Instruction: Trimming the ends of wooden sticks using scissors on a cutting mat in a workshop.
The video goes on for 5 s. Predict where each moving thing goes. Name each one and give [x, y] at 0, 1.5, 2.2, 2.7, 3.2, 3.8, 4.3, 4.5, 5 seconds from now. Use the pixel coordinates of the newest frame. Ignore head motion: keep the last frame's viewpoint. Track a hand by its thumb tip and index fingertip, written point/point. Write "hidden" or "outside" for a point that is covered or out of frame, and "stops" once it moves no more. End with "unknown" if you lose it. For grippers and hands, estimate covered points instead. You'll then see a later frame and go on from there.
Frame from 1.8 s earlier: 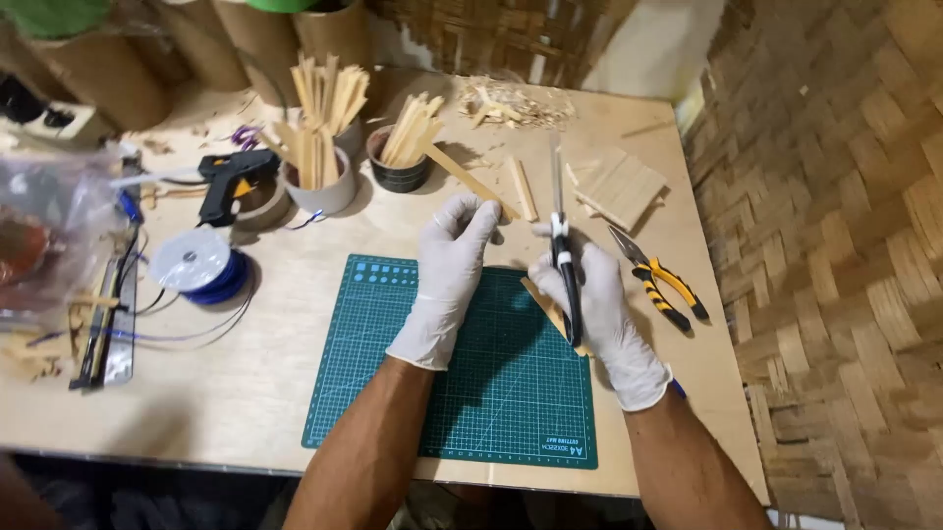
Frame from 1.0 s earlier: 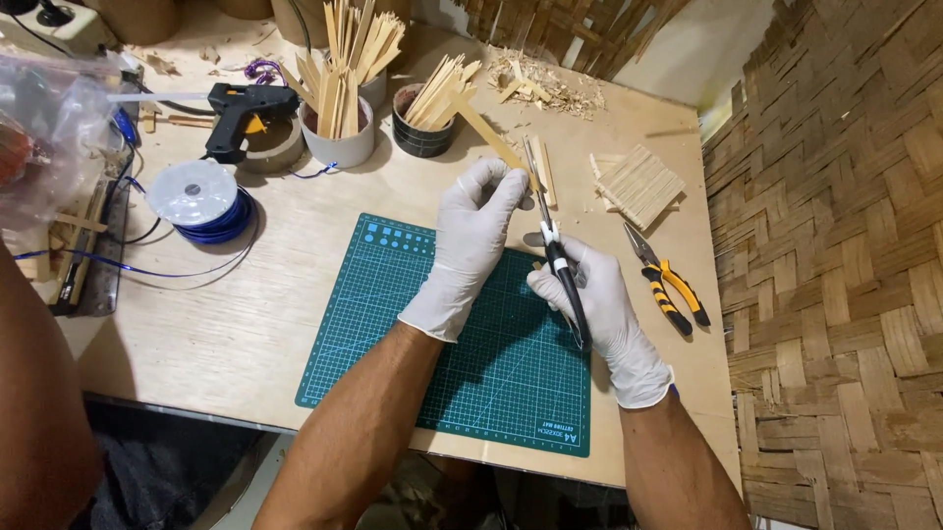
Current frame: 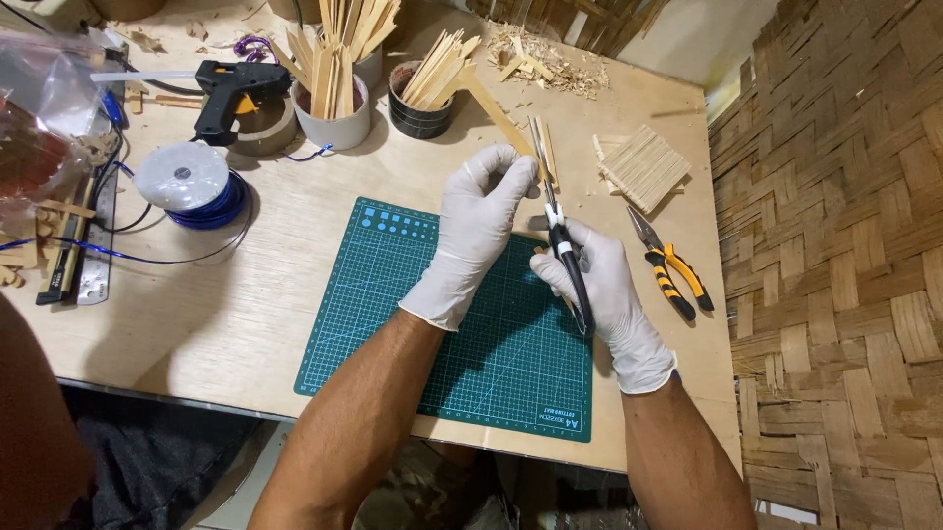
black and white scissors: [558, 230] [555, 231] [553, 231] [551, 229] [557, 230] [556, 227] [555, 219] [553, 222] [623, 196]
flat wooden craft stick: [498, 116] [508, 142] [503, 144] [500, 145] [506, 145] [507, 142] [508, 131] [471, 110] [577, 154]
left hand: [538, 159]/[538, 176] [547, 174]/[546, 199] [542, 173]/[544, 197] [542, 172]/[543, 198] [542, 176]/[544, 197] [544, 171]/[548, 193] [550, 172]/[546, 177] [520, 158]/[517, 165] [570, 209]/[572, 204]
right hand: [524, 257]/[534, 238] [524, 255]/[542, 219] [523, 257]/[538, 220] [537, 258]/[542, 218] [537, 255]/[545, 216] [542, 253]/[549, 215] [529, 251]/[569, 185] [524, 253]/[558, 200] [576, 217]/[607, 176]

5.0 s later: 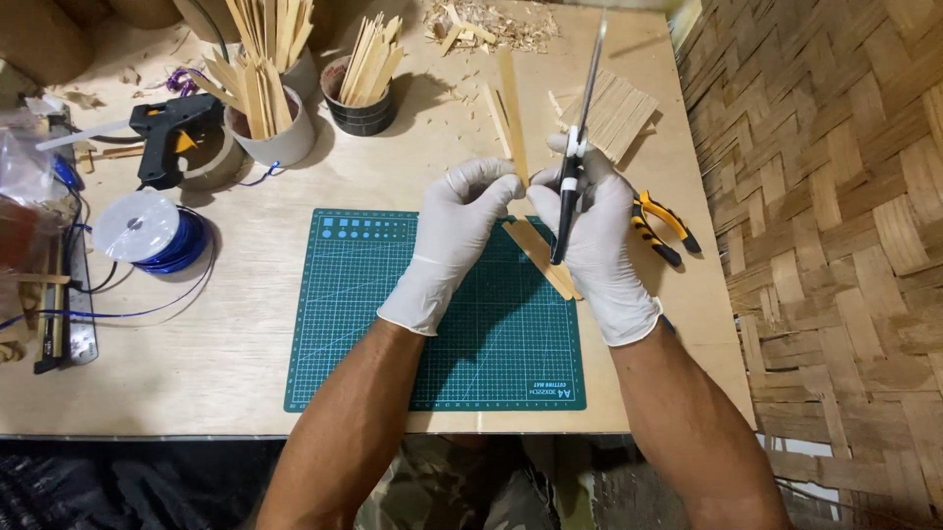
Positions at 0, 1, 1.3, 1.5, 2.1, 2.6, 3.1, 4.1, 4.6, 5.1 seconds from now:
black and white scissors: [573, 156] [554, 161] [522, 194] [517, 234] [520, 243] [520, 245] [495, 250] [482, 263] stops
flat wooden craft stick: [514, 122] [504, 144] [448, 117] [386, 105] [415, 116] [407, 103] [369, 112] [414, 132] [420, 136] [413, 135]
left hand: [520, 182]/[521, 176] [509, 179]/[507, 171] [466, 150]/[459, 151] [403, 133]/[399, 150] [430, 145]/[422, 151] [390, 119]/[432, 111] [373, 130]/[397, 162] [420, 164]/[426, 193] [427, 165]/[431, 195] [415, 166]/[427, 192]
right hand: [530, 188]/[553, 138] [516, 210]/[527, 167] [509, 230]/[492, 207] [518, 277]/[489, 253] [526, 291]/[516, 280] [524, 297]/[520, 286] [504, 299]/[489, 288] [481, 317]/[470, 299] [482, 305]/[478, 295] [472, 296]/[465, 285]

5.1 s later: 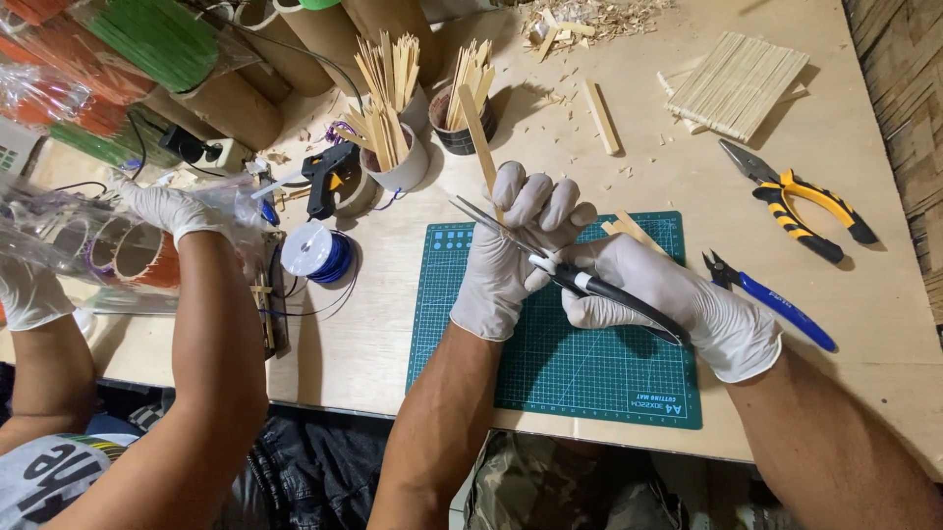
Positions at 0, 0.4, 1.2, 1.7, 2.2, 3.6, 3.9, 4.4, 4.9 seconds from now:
black and white scissors: [560, 269] [560, 269] [559, 269] [559, 267] [560, 266] [557, 262] [556, 262] [621, 185] [674, 150]
flat wooden craft stick: [483, 158] [486, 158] [484, 158] [483, 158] [483, 158] [468, 163] [475, 160] [506, 149] [544, 162]
left hand: [487, 186]/[502, 208] [489, 182]/[502, 204] [490, 180]/[503, 205] [494, 183]/[505, 204] [495, 185]/[505, 205] [495, 191]/[496, 210] [499, 186]/[499, 208] [522, 158]/[524, 159] [578, 169]/[578, 179]
right hand: [552, 304]/[548, 293] [555, 319]/[553, 306] [557, 312]/[554, 304] [556, 320]/[561, 311] [554, 313]/[550, 298] [552, 312]/[553, 279] [548, 317]/[541, 287] [578, 266]/[574, 228] [608, 191]/[635, 144]

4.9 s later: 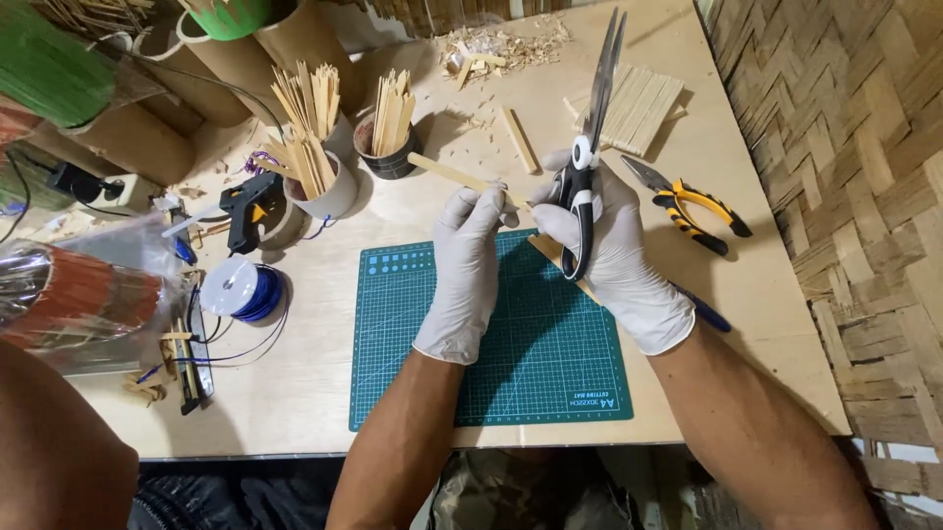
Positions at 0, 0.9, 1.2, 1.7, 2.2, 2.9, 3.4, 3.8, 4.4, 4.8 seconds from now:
black and white scissors: [582, 165] [582, 165] [542, 204] [528, 234] [534, 248] [536, 252] [499, 289] [497, 285] [492, 288] [489, 286]
flat wooden craft stick: [469, 181] [474, 179] [477, 178] [399, 157] [391, 161] [378, 167] [380, 199] [401, 203] stops
left hand: [500, 186]/[501, 195] [499, 190]/[510, 194] [496, 180]/[505, 181] [423, 167]/[419, 169] [417, 171]/[412, 177] [387, 172]/[401, 163] [387, 203]/[398, 218] [421, 205]/[414, 223] [421, 210]/[414, 230] [416, 212]/[412, 230]
right hand: [529, 204]/[548, 161] [534, 202]/[551, 154] [525, 204]/[540, 161] [520, 280]/[505, 251] [546, 307]/[525, 268] [549, 308]/[523, 281] [516, 343]/[484, 320] [507, 348]/[489, 330] [485, 344]/[480, 321] [485, 334]/[489, 314]

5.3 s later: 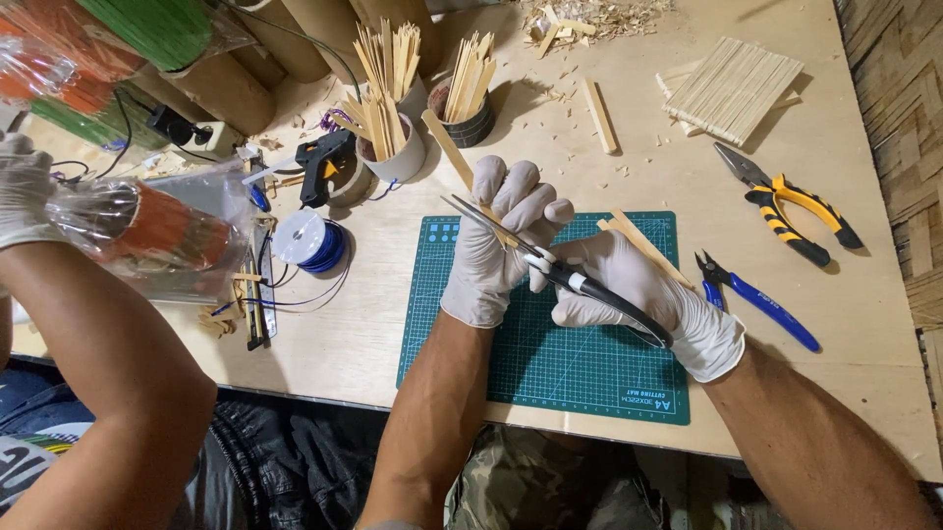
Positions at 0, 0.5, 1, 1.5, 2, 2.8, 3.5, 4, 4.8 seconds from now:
black and white scissors: [551, 266] [550, 265] [558, 261] [640, 174] [673, 156] [677, 155] [667, 152] [674, 147] [679, 136]
flat wooden craft stick: [467, 175] [467, 175] [482, 165] [508, 140] [549, 153] [583, 171] [535, 154] [551, 165] [561, 168]
left hand: [487, 186]/[481, 201] [490, 183]/[481, 202] [494, 169]/[498, 188] [515, 151]/[511, 159] [559, 158]/[554, 171] [579, 169]/[584, 167] [571, 159]/[567, 150] [595, 171]/[586, 155] [589, 167]/[579, 177]
right hand: [540, 315]/[559, 296] [539, 302]/[573, 291] [588, 320]/[538, 307] [581, 229]/[592, 166] [595, 197]/[626, 172] [602, 196]/[622, 165] [602, 189]/[639, 128] [616, 183]/[646, 129] [622, 185]/[644, 131]

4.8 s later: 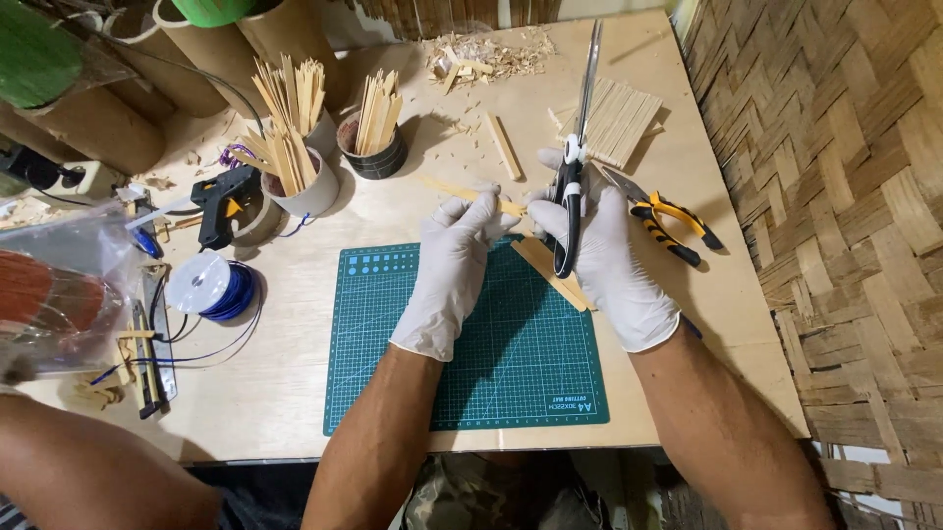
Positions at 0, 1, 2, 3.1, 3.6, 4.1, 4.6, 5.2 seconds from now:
black and white scissors: [570, 163] [559, 167] [570, 167] [546, 185] [594, 148] [582, 155] stops
flat wooden craft stick: [471, 196] [478, 196] [525, 229] [483, 201] [492, 206] [484, 197] [482, 196] [509, 184]
left hand: [497, 193]/[489, 203] [489, 193]/[495, 192] [548, 225]/[552, 210] [499, 198]/[499, 190] [510, 211]/[511, 193] [499, 202]/[500, 182] [495, 202]/[498, 184] [513, 197]/[424, 133]
right hand: [527, 208]/[541, 160] [518, 216]/[529, 163] [540, 205]/[553, 181] [518, 219]/[535, 170] [548, 195]/[561, 156] [535, 206]/[547, 159] [528, 213]/[541, 157] [537, 204]/[548, 166]

